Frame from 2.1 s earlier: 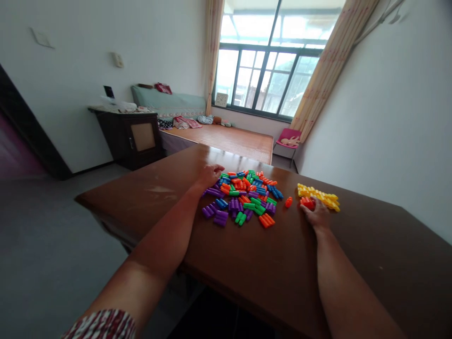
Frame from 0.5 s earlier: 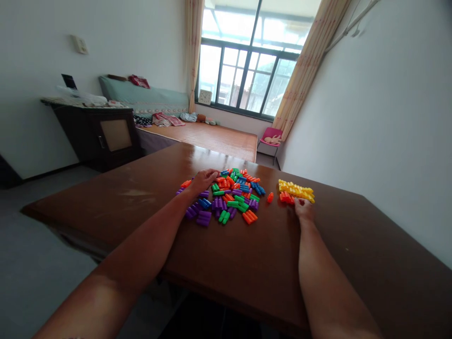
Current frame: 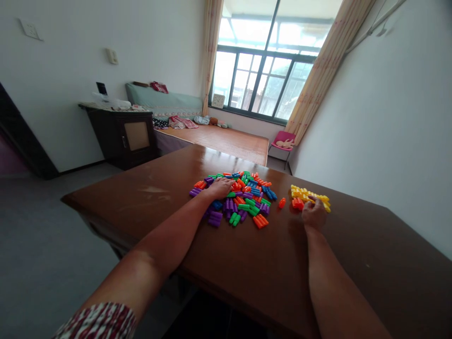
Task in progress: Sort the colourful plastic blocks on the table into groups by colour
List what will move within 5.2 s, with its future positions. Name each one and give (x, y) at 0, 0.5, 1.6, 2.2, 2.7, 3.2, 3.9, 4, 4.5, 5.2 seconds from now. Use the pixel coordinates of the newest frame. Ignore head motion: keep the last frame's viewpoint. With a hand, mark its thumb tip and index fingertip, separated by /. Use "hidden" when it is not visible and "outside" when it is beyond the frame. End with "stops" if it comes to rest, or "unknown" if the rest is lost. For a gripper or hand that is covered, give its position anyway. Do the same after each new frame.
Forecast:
orange plastic block: hidden hidden (237, 190) (235, 189) (254, 194) (298, 213) hidden hidden hidden (299, 213)
orange three-peg block: (261, 221) (261, 221) (261, 221) (261, 221) (261, 221) (261, 221) (261, 221) (262, 222) (277, 213) (310, 218)
left hand: (232, 188)/(236, 183) (229, 189)/(230, 183) (236, 195)/(241, 194) (232, 195)/(239, 184) (248, 205)/(256, 194) (241, 193)/(245, 191) (239, 201)/(244, 202) (236, 197)/(241, 199) (241, 206)/(248, 209) (241, 208)/(246, 206)
right hand: (310, 203)/(308, 197) (304, 199)/(299, 192) (263, 196)/(260, 192) (265, 196)/(261, 193) (262, 193)/(262, 191) (302, 213)/(307, 217) (266, 213)/(273, 217) (265, 220)/(273, 221) (286, 213)/(287, 212) (316, 204)/(319, 210)

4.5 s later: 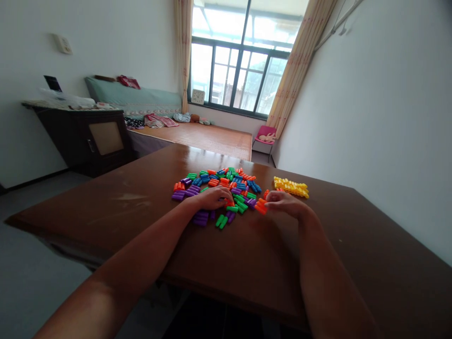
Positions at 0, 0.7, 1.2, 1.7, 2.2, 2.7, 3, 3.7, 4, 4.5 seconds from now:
orange three-peg block: (261, 206) (292, 206) stops
orange plastic block: (229, 202) (228, 199) (230, 195) (301, 190) (297, 196) hidden hidden hidden hidden hidden
orange plastic block: hidden hidden hidden hidden (243, 174) (243, 174) (243, 173) (250, 180) (295, 180) (297, 200)
left hand: (226, 203)/(234, 205) (226, 205)/(232, 203) (229, 201)/(231, 194) (229, 188)/(230, 184) (220, 180)/(223, 178) (236, 167)/(237, 164) (244, 174)/(245, 170) (249, 186)/(245, 183) (239, 201)/(243, 196) (219, 227)/(225, 206)
right hand: (270, 205)/(271, 204) (296, 193)/(299, 199) (235, 199)/(236, 193) (298, 189)/(304, 191) (293, 192)/(297, 195) (285, 187)/(283, 182) (286, 188)/(282, 183) (250, 186)/(251, 180) (292, 185)/(294, 184) (303, 198)/(303, 200)

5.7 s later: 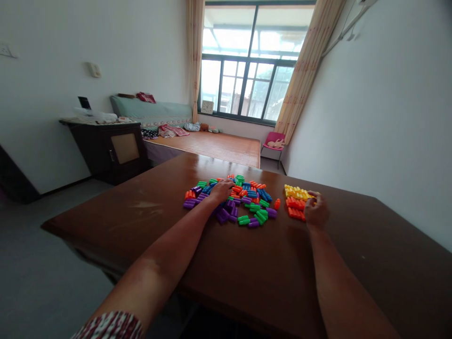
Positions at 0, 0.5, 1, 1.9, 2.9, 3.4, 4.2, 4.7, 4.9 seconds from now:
orange plastic block: hidden (235, 193) (232, 189) (279, 185) (302, 201) (314, 210) stops
orange plastic block: (261, 186) (261, 186) (261, 186) (261, 186) (261, 186) (261, 186) (251, 184) (265, 175) (301, 177)
left hand: (231, 189)/(236, 187) (237, 194)/(236, 185) (232, 193)/(232, 187) (250, 195)/(257, 194) (231, 185)/(236, 184) (224, 198)/(231, 195) (229, 192)/(229, 193) stops
right hand: (313, 200)/(309, 193) (301, 197)/(296, 192) (297, 195)/(291, 189) (282, 189)/(282, 185) unknown

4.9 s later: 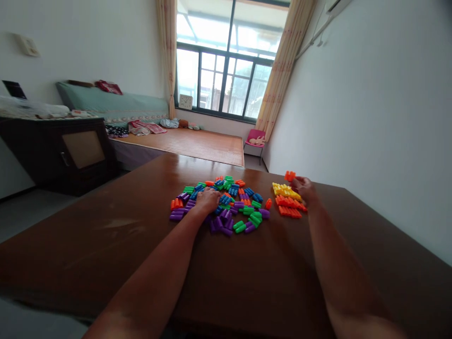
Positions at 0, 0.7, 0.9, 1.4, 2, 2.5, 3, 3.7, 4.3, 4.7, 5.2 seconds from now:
orange plastic block: (290, 176) (304, 205) (305, 206) (310, 209) (310, 209) (310, 209) hidden hidden hidden hidden hidden
orange plastic block: hidden hidden (228, 195) (224, 197) (225, 199) (242, 187) (309, 206) stops
orange plastic block: hidden hidden hidden hidden hidden hidden hidden (208, 193) (210, 193) (211, 193) (248, 195)
left hand: (220, 197)/(221, 198) (221, 196)/(220, 198) (220, 194)/(221, 195) (219, 202)/(223, 200) (223, 204)/(224, 196) (241, 196)/(239, 187) (232, 192)/(233, 184) (202, 182)/(204, 175) (211, 185)/(214, 181) (212, 185)/(215, 183) (241, 195)/(246, 192)
right hand: (291, 179)/(293, 179) (303, 197)/(304, 200) (308, 198)/(307, 199) (257, 196)/(253, 195) (251, 201)/(248, 199) (243, 191)/(242, 183) (311, 203)/(314, 204) (318, 200)/(320, 199) (318, 202)/(317, 195) (319, 200)/(317, 193) (248, 191)/(239, 192)

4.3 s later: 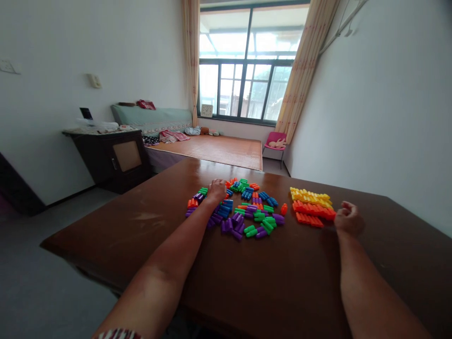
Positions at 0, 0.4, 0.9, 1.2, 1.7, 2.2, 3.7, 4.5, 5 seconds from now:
orange plastic block: (224, 195) (225, 195) (257, 198) (284, 189) (332, 224) (331, 224) (336, 226) stops
orange plastic block: hidden hidden (237, 183) (237, 183) (237, 183) (237, 183) (267, 204) (306, 212) (300, 209)
left hand: (225, 187)/(228, 183) (226, 188)/(229, 186) (252, 197)/(258, 195) (245, 199)/(252, 193) (241, 199)/(248, 199) (231, 193)/(238, 193) (268, 208)/(266, 204) (247, 201)/(250, 197) (239, 192)/(243, 189)
right hand: (345, 212)/(344, 203) (345, 209)/(343, 200) (257, 194)/(250, 195) (287, 191)/(287, 183) (334, 222)/(335, 222) (328, 219)/(330, 222) (272, 212)/(267, 200) (300, 214)/(307, 212) (307, 206)/(309, 204)

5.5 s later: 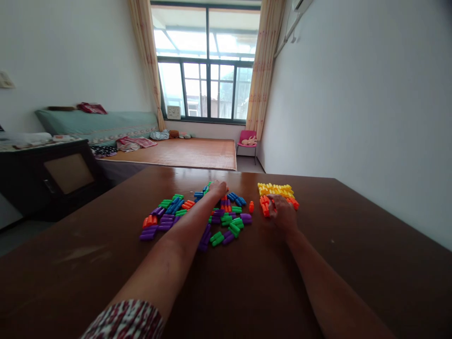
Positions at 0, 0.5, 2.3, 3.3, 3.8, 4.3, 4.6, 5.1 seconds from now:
orange plastic block: (220, 192) (217, 193) hidden hidden hidden (279, 208) stops
orange plastic block: hidden hidden (233, 213) (236, 211) (241, 209) (275, 208) (291, 207) (288, 210)
left hand: (228, 189)/(226, 190) (216, 198)/(218, 189) (222, 214)/(222, 208) (236, 214)/(238, 211) (238, 210)/(242, 204) (215, 206)/(219, 204) (205, 201)/(211, 198) (180, 200)/(185, 198)

